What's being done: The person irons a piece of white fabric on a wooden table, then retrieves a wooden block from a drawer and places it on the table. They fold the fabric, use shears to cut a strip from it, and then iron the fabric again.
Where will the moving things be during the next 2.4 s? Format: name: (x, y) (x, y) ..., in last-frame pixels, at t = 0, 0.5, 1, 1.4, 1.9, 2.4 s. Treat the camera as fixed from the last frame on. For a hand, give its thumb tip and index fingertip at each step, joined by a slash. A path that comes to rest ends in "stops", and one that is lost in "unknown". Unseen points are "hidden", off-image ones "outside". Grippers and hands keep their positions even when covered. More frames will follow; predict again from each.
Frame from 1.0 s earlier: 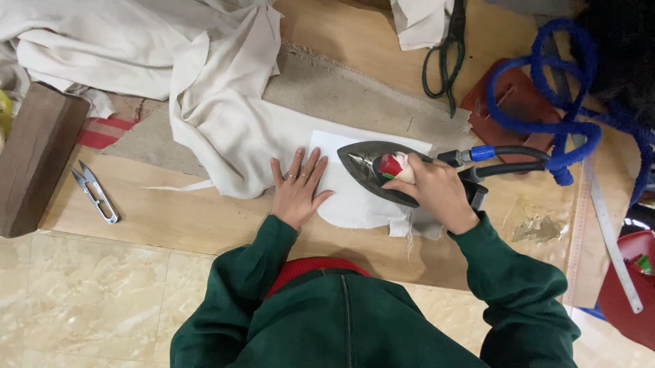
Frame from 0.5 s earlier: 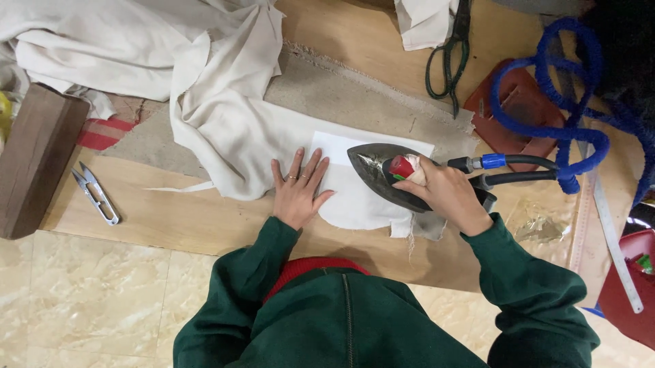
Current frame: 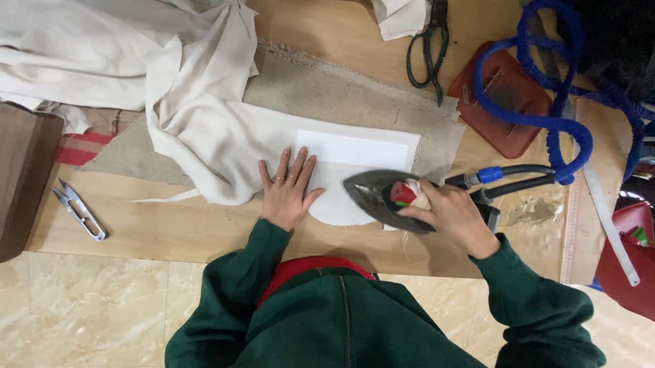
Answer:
dark steam iron with red handle: (401, 199) (383, 163) (383, 164) (384, 165) (386, 170) (390, 173)
left hand: (324, 190)/(315, 157) (325, 190)/(314, 157) (323, 187)/(308, 155) (317, 183)/(295, 153) (321, 211)/(303, 179) (322, 221)/(306, 193)
right hand: (400, 213)/(420, 189) (375, 176)/(396, 153) (375, 176)/(396, 151) (379, 176)/(399, 154) (391, 183)/(396, 142) (387, 182)/(397, 140)

